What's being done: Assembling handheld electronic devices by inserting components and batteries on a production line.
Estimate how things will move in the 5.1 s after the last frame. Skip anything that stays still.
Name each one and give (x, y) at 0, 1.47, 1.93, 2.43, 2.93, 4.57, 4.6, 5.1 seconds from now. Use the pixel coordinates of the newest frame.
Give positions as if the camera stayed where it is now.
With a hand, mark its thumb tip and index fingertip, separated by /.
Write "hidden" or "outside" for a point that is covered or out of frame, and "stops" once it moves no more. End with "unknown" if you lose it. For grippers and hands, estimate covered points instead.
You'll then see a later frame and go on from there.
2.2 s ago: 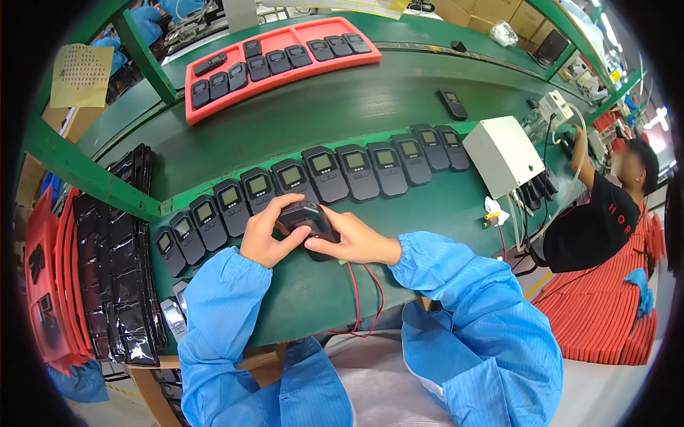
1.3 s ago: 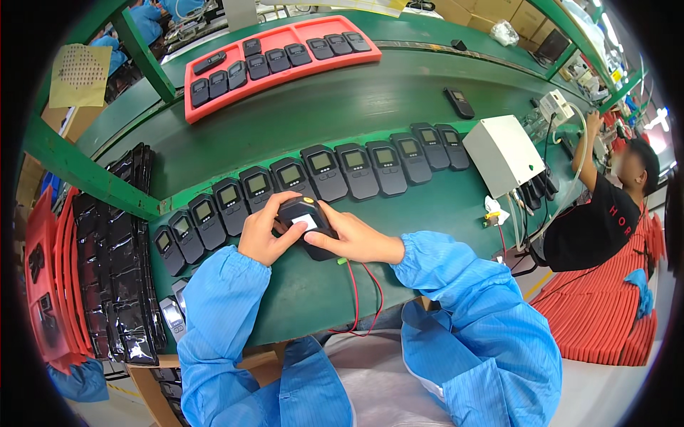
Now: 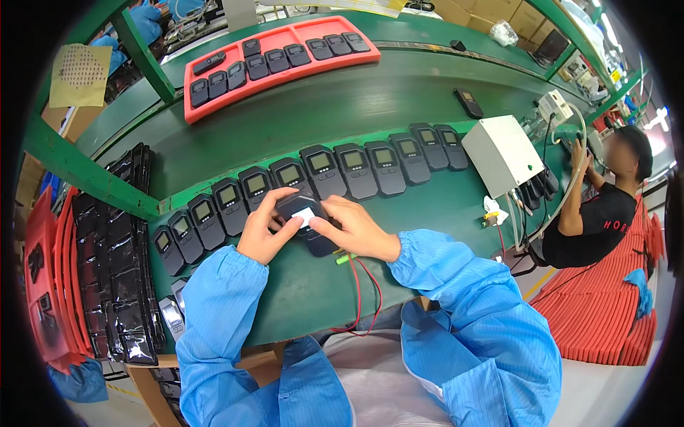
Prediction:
left hand: (300, 220)/(293, 191) (285, 229)/(297, 195) stops

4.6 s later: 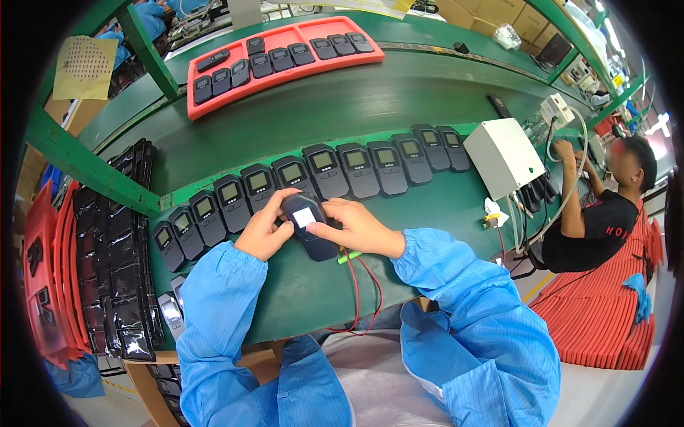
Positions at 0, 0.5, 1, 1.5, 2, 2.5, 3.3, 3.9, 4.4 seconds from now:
left hand: (287, 226)/(299, 192) (289, 227)/(298, 193) (290, 227)/(298, 193) (289, 225)/(299, 191) (294, 227)/(303, 193) (295, 224)/(303, 192) (300, 208)/(301, 189) (289, 195)/(297, 191) (291, 206)/(298, 202)
right hand: (313, 231)/(320, 223) (313, 230)/(318, 221) (314, 231)/(318, 222) (315, 229)/(317, 219) (318, 230)/(325, 222) (317, 228)/(322, 220) (314, 222)/(316, 216) (307, 212)/(301, 216) (303, 229)/(299, 226)

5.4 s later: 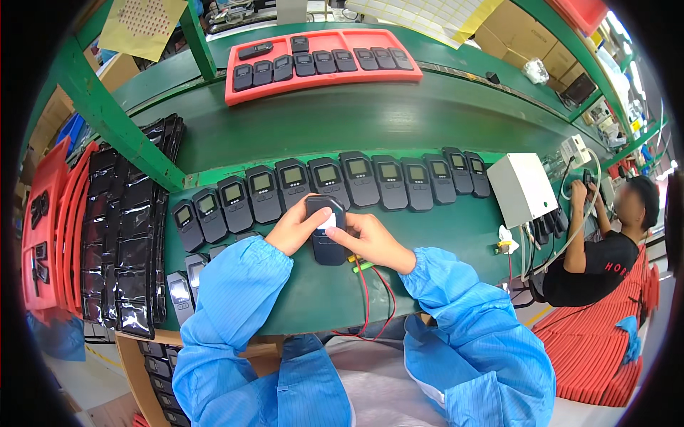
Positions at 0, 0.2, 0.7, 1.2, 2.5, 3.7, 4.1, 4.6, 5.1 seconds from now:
dark grey handheld device with screen: (327, 230) (328, 229) (336, 214) stops
right hand: (330, 233)/(332, 233) (330, 233)/(332, 232) (344, 205)/(335, 218) stops

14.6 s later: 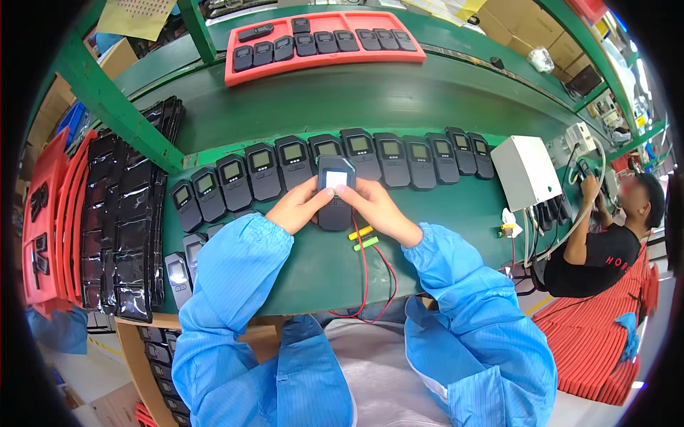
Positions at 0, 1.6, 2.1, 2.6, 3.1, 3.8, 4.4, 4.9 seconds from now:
dark grey handheld device with screen: (336, 193) (337, 193) (336, 193) (337, 193) (343, 191) (295, 146) (323, 108) (323, 108)
left hand: (330, 190)/(336, 180) (331, 190)/(336, 181) (331, 190)/(337, 181) (333, 190)/(337, 180) (334, 191)/(333, 181) (274, 138)/(286, 145) (268, 105)/(259, 102) (256, 236)/(244, 213)
right hand: (341, 188)/(331, 192) (341, 189)/(331, 191) (341, 188)/(332, 193) (341, 187)/(333, 194) (349, 178)/(335, 181) (329, 216)/(327, 199) (327, 209)/(324, 190) (327, 224)/(316, 198)

